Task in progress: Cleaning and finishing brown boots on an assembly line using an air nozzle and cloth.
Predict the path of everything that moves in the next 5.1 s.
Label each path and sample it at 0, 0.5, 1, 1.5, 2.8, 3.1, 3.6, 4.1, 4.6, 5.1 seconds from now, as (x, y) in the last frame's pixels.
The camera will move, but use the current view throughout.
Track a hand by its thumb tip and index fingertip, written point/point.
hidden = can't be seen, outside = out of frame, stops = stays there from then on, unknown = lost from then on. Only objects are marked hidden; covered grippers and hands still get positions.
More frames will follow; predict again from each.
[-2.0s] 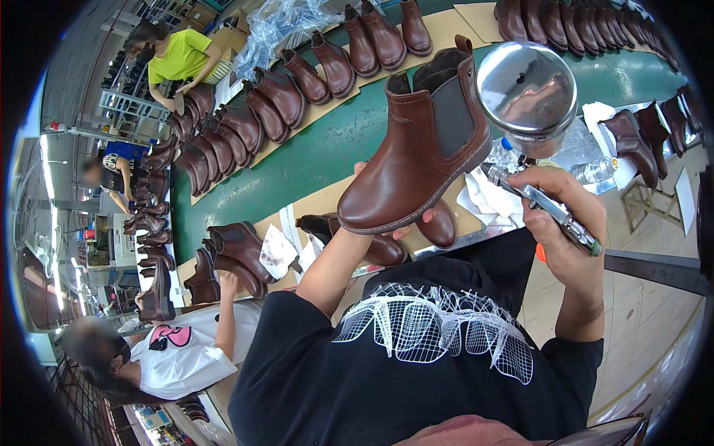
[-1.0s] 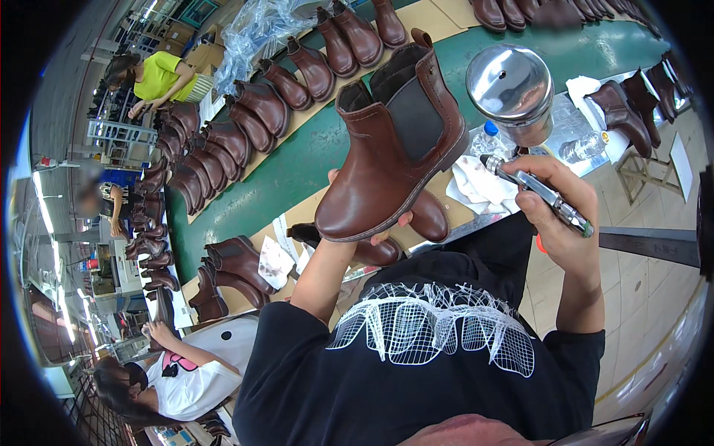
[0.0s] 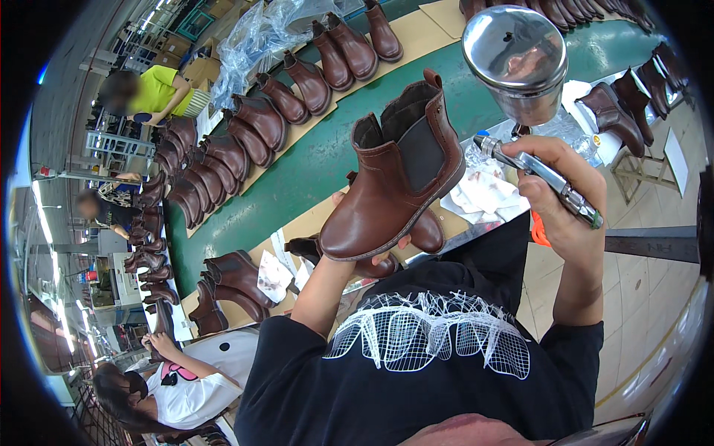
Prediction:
metal spray gun with cup: (524, 114) (536, 103) (507, 144) (527, 135) (531, 150) (534, 151) (540, 176) (529, 201) (480, 153) (482, 183)
brown leather chelsea boot: (393, 176) (386, 172) (374, 157) (377, 134) (430, 16) stops
brown leather chelsea boot: (383, 32) (383, 32) (383, 32) (383, 32) (382, 27) (377, 19) outside (319, 106) (355, 168) (352, 190)
left hand: (353, 183)/(411, 174) (354, 180)/(391, 166) (321, 178)/(384, 151) (314, 155)/(388, 131) (395, 46)/(398, 58) (391, 30)/(392, 42) (328, 8)/(339, 14) (303, 120)/(360, 96) (334, 186)/(381, 163) (327, 184)/(388, 175)
right hand: (514, 183)/(515, 154) (530, 157)/(523, 134) (506, 202)/(503, 173) (520, 190)/(515, 167) (526, 177)/(522, 164) (526, 179)/(524, 169) (532, 217)/(529, 196) (519, 255)/(514, 223) (465, 238)/(465, 194) (466, 258)/(473, 220)

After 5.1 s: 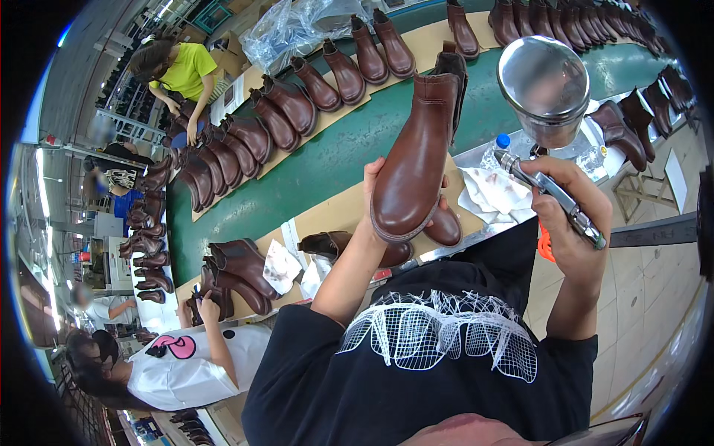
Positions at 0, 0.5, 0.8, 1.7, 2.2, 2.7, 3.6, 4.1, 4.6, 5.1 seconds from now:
metal spray gun with cup: (544, 138) (524, 168) (565, 146) (563, 117) (532, 133) (488, 159) (503, 154) (536, 135) (533, 145) (454, 173)
brown leather chelsea boot: (421, 151) (423, 150) (423, 149) (416, 138) (416, 135) (408, 137) (403, 137) (406, 137) (395, 147) (376, 141)
left hand: (380, 154)/(437, 153) (382, 155)/(439, 153) (382, 156)/(440, 154) (442, 201)/(418, 164) (447, 199)/(431, 167) (447, 199)/(429, 165) (439, 201)/(412, 169) (437, 203)/(410, 167) (427, 201)/(407, 165) (430, 194)/(403, 170)
right hand: (535, 196)/(535, 170) (517, 217)/(517, 196) (551, 203)/(548, 173) (545, 177)/(544, 148) (513, 198)/(518, 165) (483, 227)/(488, 192) (494, 210)/(499, 186) (522, 183)/(524, 163) (515, 191)/(520, 168) (448, 233)/(455, 201)

